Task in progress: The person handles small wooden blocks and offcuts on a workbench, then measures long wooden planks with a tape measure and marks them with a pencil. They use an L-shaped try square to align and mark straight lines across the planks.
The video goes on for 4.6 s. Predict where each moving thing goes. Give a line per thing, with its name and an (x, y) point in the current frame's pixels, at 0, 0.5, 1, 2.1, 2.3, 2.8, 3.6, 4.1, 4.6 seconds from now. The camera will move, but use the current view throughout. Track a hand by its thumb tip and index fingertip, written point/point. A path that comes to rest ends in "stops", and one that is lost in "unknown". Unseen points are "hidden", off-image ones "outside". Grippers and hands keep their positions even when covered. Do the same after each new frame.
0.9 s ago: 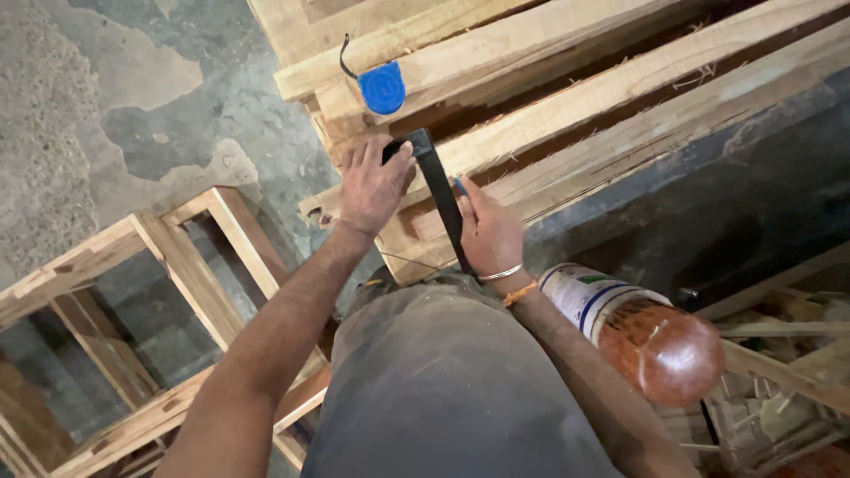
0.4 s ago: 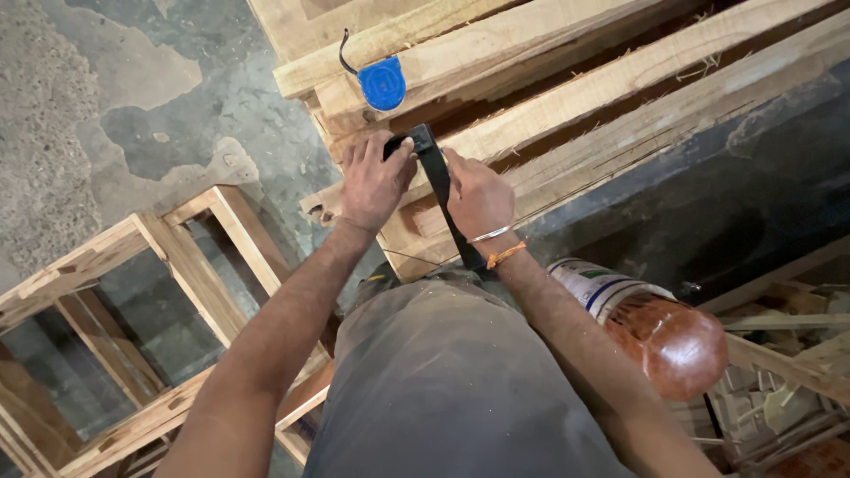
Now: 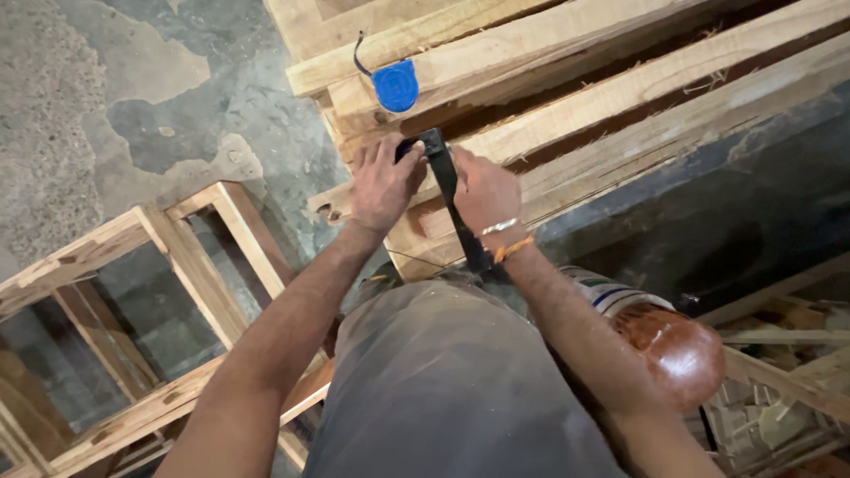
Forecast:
black L-shaped try square: (445, 178) (446, 177) (326, 184) (348, 264) (342, 256) (382, 260) (388, 208) (458, 58) (524, 25)
blue pencil: (477, 190) (481, 191) (571, 177) (612, 163) (601, 176) (613, 182) (542, 168) (502, 150) (539, 173)
long wooden plank: (657, 134) (657, 134) (657, 134) (639, 151) (654, 155) (691, 151) (662, 129) stops
left hand: (420, 167)/(420, 147) (421, 166)/(418, 143) (349, 183)/(341, 180) (391, 263)/(406, 244) (389, 271)/(383, 243) (422, 270)/(404, 242) (375, 212)/(358, 188) (432, 116)/(383, 78) (500, 67)/(471, 30)
right hand: (461, 176)/(452, 154) (483, 205)/(474, 194) (555, 181)/(552, 167) (604, 147)/(596, 148) (594, 159)/(584, 161) (610, 159)/(602, 169) (522, 183)/(522, 170) (485, 168)/(485, 151) (516, 183)/(518, 171)

